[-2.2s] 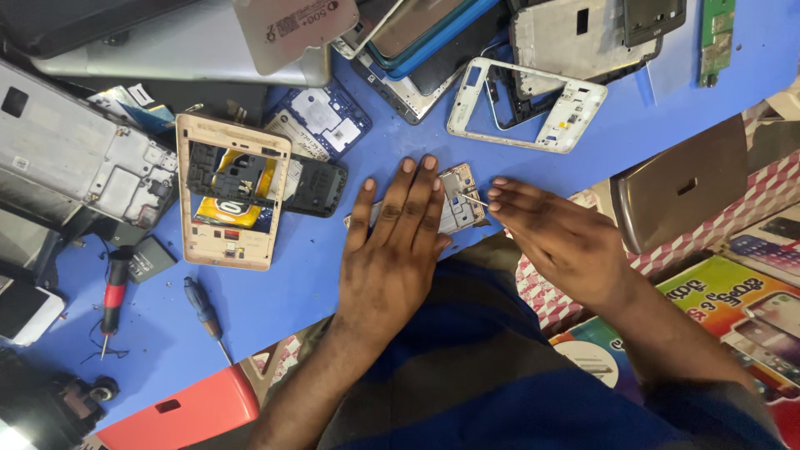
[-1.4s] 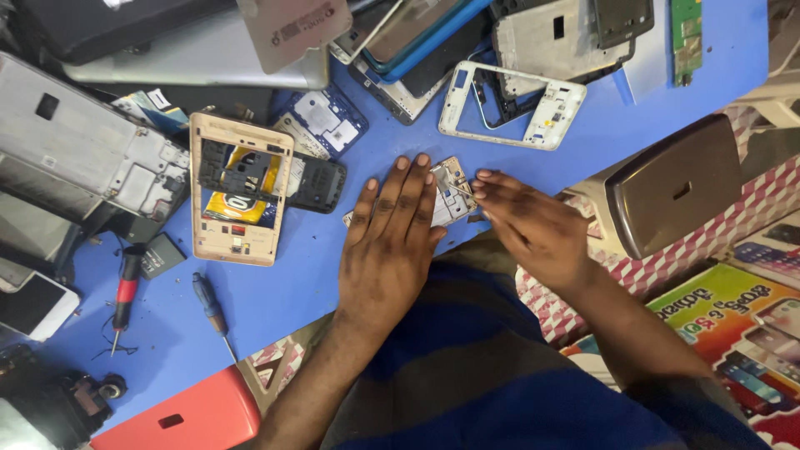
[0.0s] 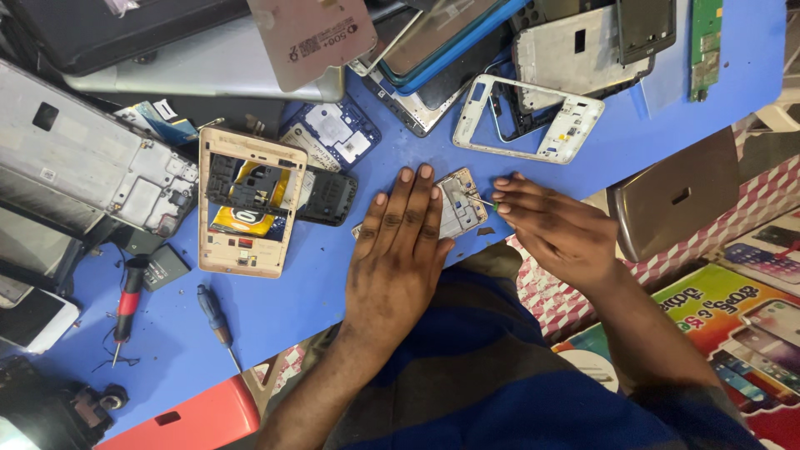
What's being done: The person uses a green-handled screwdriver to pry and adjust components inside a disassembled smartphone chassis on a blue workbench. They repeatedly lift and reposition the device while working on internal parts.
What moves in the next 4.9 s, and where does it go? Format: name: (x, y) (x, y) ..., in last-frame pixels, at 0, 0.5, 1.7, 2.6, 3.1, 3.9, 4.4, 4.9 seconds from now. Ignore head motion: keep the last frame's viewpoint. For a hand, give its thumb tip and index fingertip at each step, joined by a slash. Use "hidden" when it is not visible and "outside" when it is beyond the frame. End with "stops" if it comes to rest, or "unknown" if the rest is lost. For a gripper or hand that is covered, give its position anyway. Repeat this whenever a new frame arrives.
right hand: (506, 215)/(502, 201) (500, 217)/(496, 198) (493, 221)/(489, 205) (492, 217)/(494, 203) (485, 227)/(484, 211) (508, 232)/(502, 213) (501, 228)/(493, 209) (505, 231)/(502, 216)

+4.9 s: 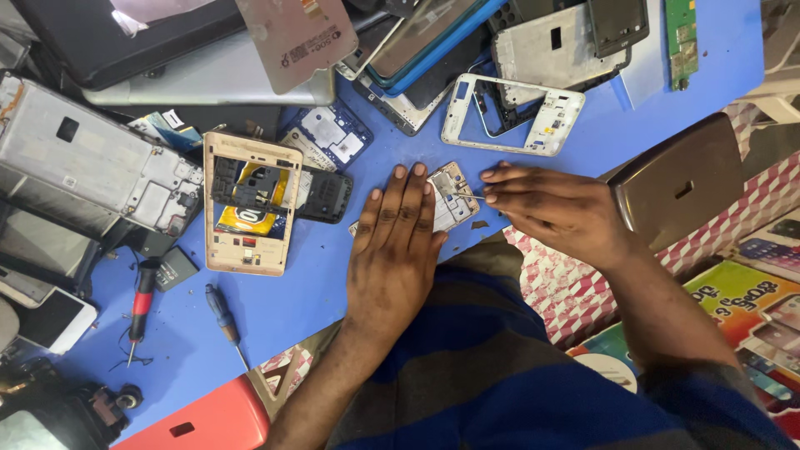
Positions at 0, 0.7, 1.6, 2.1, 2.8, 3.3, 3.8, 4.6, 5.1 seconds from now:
green-handled screwdriver: (502, 202) (497, 198) (498, 213) (495, 218) (494, 212) (494, 216) (492, 215) (492, 210) (486, 211)
right hand: (495, 218)/(490, 203) (494, 206)/(487, 190) (488, 218)/(486, 202) (485, 224)/(484, 205) (491, 215)/(489, 198) (488, 224)/(482, 204) (488, 220)/(483, 204) (488, 212)/(485, 196) (479, 214)/(478, 197)

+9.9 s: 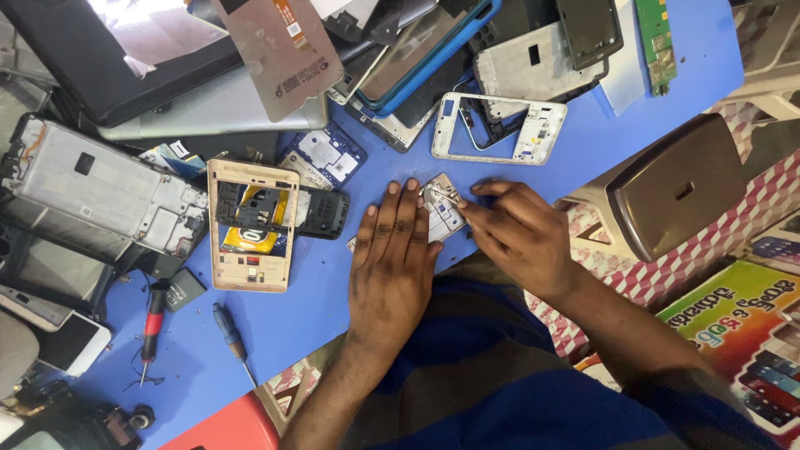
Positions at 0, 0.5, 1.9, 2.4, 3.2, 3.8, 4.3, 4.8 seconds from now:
green-handled screwdriver: (472, 212) (471, 212) (526, 138) (531, 140) (537, 133) (544, 127) (521, 177) (496, 230)
left hand: (436, 246)/(420, 204) (436, 245)/(419, 202) (465, 180)/(445, 153) (455, 166)/(452, 156) (368, 274)/(366, 282) outside (296, 446)/(296, 446) (345, 411)/(341, 428)
right hand: (466, 219)/(462, 201) (466, 225)/(462, 206) (522, 141)/(516, 127) (524, 143)/(520, 128) (547, 143)/(538, 123) (554, 146)/(551, 124) (519, 137)/(508, 142) (499, 245)/(493, 220)

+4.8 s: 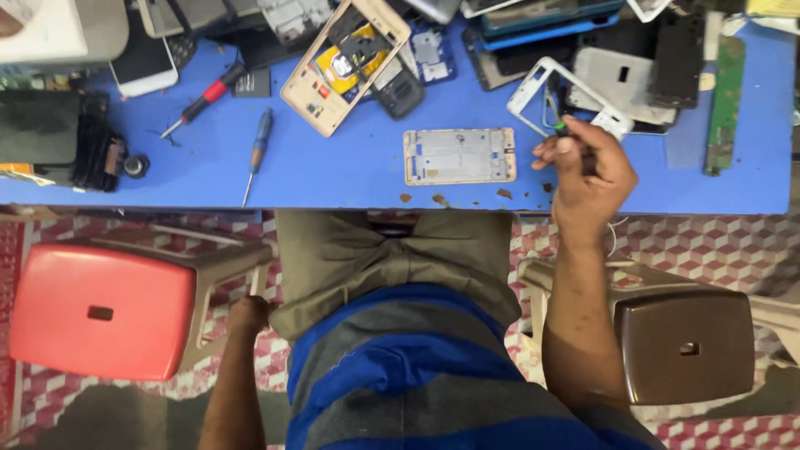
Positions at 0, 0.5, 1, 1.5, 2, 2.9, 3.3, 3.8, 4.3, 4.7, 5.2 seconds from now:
green-handled screwdriver: (564, 130) (566, 160) (600, 172) (631, 161) (630, 141) hidden hidden (680, 196) (685, 151) (664, 153) (646, 135)
left hand: (283, 301)/(268, 314) (276, 215)/(254, 197) (283, 259)/(283, 248) (284, 259)/(280, 263) (283, 253)/(279, 254) (298, 247)/(298, 252) (303, 233)/(301, 241) (322, 230)/(315, 238) (323, 238)/(314, 234) (317, 239)/(313, 245) (313, 240)/(313, 247)
right hand: (559, 142)/(565, 123) (566, 169)/(568, 146) (612, 178)/(610, 144) (629, 144)/(626, 127) (624, 117)/(625, 108) (636, 170)/(598, 168) (661, 173)/(616, 163) (693, 166)/(671, 152) (739, 188)/(662, 139) (728, 175)/(645, 142) (685, 197)/(643, 155)

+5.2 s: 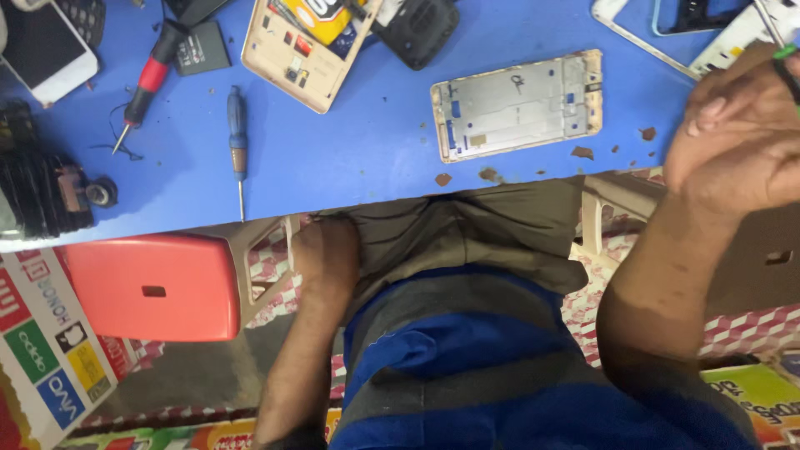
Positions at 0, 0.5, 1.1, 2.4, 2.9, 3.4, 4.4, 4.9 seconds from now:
green-handled screwdriver: (782, 55) (749, 291) hidden outside (695, 48) (753, 69) outside outside
gold phone chassis with silver plate: (518, 106) (518, 106) (518, 106) (518, 106) (537, 117) (531, 124) (525, 123) (522, 150)
left hand: (337, 234)/(338, 240) (317, 233)/(319, 232) (325, 206)/(323, 204) (419, 211)/(419, 195) (504, 143)/(506, 94) (501, 140)/(497, 100) (488, 136)/(504, 98) (479, 135)/(495, 117)
right hand: outside/(772, 87) (750, 243)/(713, 222) (617, 172)/(597, 170) (767, 198)/(765, 169) (601, 77)/(625, 50) (666, 59)/(687, 52) (749, 62)/(798, 60) (775, 66)/outside

